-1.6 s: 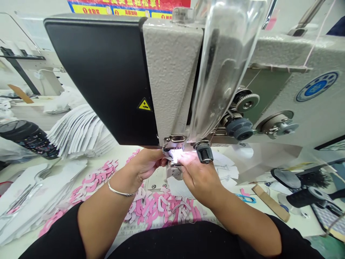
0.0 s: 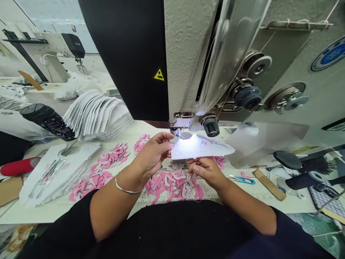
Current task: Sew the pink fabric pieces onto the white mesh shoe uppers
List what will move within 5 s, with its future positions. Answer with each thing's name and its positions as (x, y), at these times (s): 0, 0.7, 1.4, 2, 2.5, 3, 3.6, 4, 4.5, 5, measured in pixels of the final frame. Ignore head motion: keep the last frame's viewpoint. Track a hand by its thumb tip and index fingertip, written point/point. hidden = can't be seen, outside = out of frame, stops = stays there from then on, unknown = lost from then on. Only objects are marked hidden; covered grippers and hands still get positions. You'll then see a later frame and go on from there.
white mesh shoe upper: (197, 147) (197, 144) (197, 144) (187, 147) stops
curved pink fabric piece: hidden hidden (177, 180) (179, 146) (179, 148) (178, 147) (178, 146) (178, 146) (179, 145) (180, 143)
left hand: (176, 144)/(172, 138) (173, 153)/(171, 153) (182, 177)/(180, 178) (178, 139)/(173, 143) (178, 141)/(172, 145) (178, 142)/(172, 144) (179, 142)/(173, 145) (179, 142)/(173, 145) (181, 141)/(173, 141) (183, 139)/(177, 140)
right hand: (192, 166)/(186, 164) (185, 170)/(183, 167) (184, 176)/(179, 175) (187, 155)/(185, 144) (185, 157)/(186, 147) (190, 156)/(181, 149) (193, 154)/(182, 148) (194, 154)/(182, 149) (194, 155)/(182, 148) (197, 153)/(184, 148)

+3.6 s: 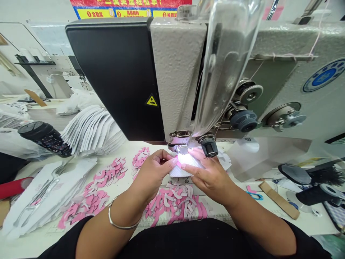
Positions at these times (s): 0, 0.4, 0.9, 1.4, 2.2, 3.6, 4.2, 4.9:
white mesh shoe upper: (184, 164) (184, 164) (184, 164) (186, 163) (185, 161) (188, 161) (191, 160) (191, 161)
curved pink fabric piece: (178, 163) (178, 162) (178, 162) (180, 159) (179, 156) stops
left hand: (178, 158)/(172, 162) (179, 158)/(172, 162) (180, 157)/(172, 157) (182, 155)/(176, 155) (180, 157)/(176, 155) (180, 157)/(178, 159) (176, 164)/(180, 159) (179, 170)/(185, 162)
right hand: (194, 170)/(182, 165) (195, 171)/(182, 166) (194, 171)/(182, 165) (198, 169)/(184, 164) (194, 168)/(183, 162) (200, 170)/(183, 160) (201, 170)/(187, 160) (201, 170)/(188, 161)

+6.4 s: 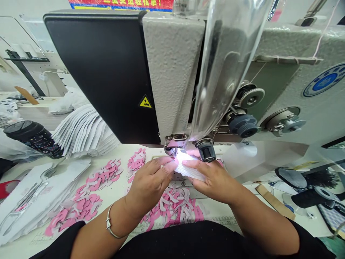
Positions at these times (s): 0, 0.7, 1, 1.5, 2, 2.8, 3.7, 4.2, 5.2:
white mesh shoe upper: (188, 165) (186, 162) (184, 160) (180, 156) (182, 180) (178, 171) (177, 169) (185, 164) (182, 164)
curved pink fabric piece: (176, 158) hidden hidden hidden (157, 152) (161, 167) (159, 168) (159, 169) hidden
curved pink fabric piece: hidden hidden hidden hidden hidden hidden (111, 158) (177, 207) (176, 169)
left hand: (170, 170)/(178, 163) (164, 161)/(170, 156) (169, 151)/(170, 150) (169, 152)/(166, 152) (158, 150)/(158, 153) (128, 162)/(127, 167) (111, 161)/(111, 166) (185, 211)/(177, 212) (175, 163)/(169, 165)
right hand: (194, 177)/(183, 164) (186, 174)/(181, 160) (191, 173)/(180, 160) (194, 162)/(181, 156) (199, 189)/(186, 189) (193, 166)/(183, 159) (193, 169)/(183, 161) (179, 201)/(184, 203) (189, 173)/(182, 171)

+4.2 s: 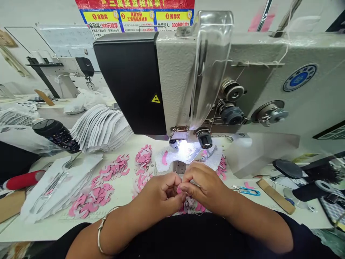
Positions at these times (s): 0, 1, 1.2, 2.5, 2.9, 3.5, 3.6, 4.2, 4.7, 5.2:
white mesh shoe upper: (188, 154) (185, 155) (185, 154) (184, 155) (183, 156) (182, 155) (183, 154) (182, 154) (181, 153) (179, 153)
curved pink fabric piece: (164, 158) hidden hidden (165, 166) (164, 166) (167, 164) (167, 163) (169, 162) (166, 160) hidden
curved pink fabric piece: (180, 190) (180, 159) (180, 160) (180, 158) (180, 158) (180, 154) (181, 152) (181, 151) (180, 148) hidden
left hand: (187, 193)/(180, 195) (179, 155)/(173, 156) (179, 155)/(173, 157) (179, 153)/(174, 155) (179, 153)/(174, 154) (183, 150)/(180, 152) (182, 151)/(177, 151) (182, 152)/(180, 152) (180, 151)/(178, 148) (174, 148)/(168, 146)
right hand: (182, 184)/(186, 186) (191, 163)/(185, 161) (191, 163)/(184, 161) (192, 161)/(185, 155) (191, 162)/(183, 160) (194, 156)/(183, 156) (194, 155)/(184, 156) unknown

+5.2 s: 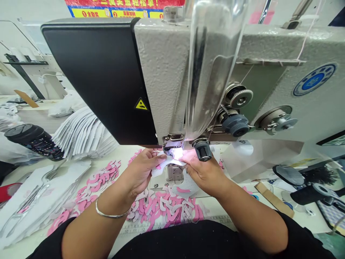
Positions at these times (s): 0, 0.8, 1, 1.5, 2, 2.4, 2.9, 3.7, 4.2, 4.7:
white mesh shoe upper: (175, 161) (179, 163) (182, 185) (180, 184) (176, 184) (173, 183) (171, 181) (171, 165) stops
left hand: (169, 156)/(162, 153) (177, 159)/(176, 162) (177, 159)/(177, 160) (178, 159)/(179, 157) (173, 160)/(173, 158) (173, 155)/(169, 156) (167, 159)/(163, 166) (157, 152)/(155, 152) (142, 158)/(141, 157) unknown
right hand: (187, 163)/(181, 165) (183, 171)/(176, 162) (190, 168)/(182, 156) (192, 167)/(177, 161) (189, 170)/(177, 161) (186, 168)/(177, 156) (184, 167)/(179, 157) (187, 169)/(182, 160) (190, 168)/(183, 160) (187, 174)/(182, 164)

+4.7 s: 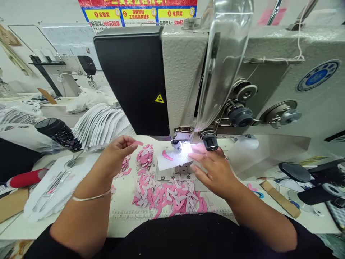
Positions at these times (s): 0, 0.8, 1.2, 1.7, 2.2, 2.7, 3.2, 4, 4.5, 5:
white mesh shoe upper: (179, 156) (188, 153) (182, 157) (182, 160) (180, 162) (179, 163) stops
curved pink fabric piece: (167, 155) (168, 155) hidden hidden hidden (169, 167) (169, 169) (172, 171) stops
curved pink fabric piece: hidden (181, 180) (176, 154) (179, 158) (180, 159) (182, 159) (182, 160) (183, 159) (183, 159) (183, 155)
right hand: (193, 165)/(189, 157) (188, 180)/(188, 184) (194, 159)/(188, 155) (193, 164)/(187, 161) (192, 165)/(184, 159) (194, 165)/(184, 160) (194, 165)/(185, 161) (196, 162)/(185, 160) (196, 163)/(185, 159) (195, 158)/(185, 158)

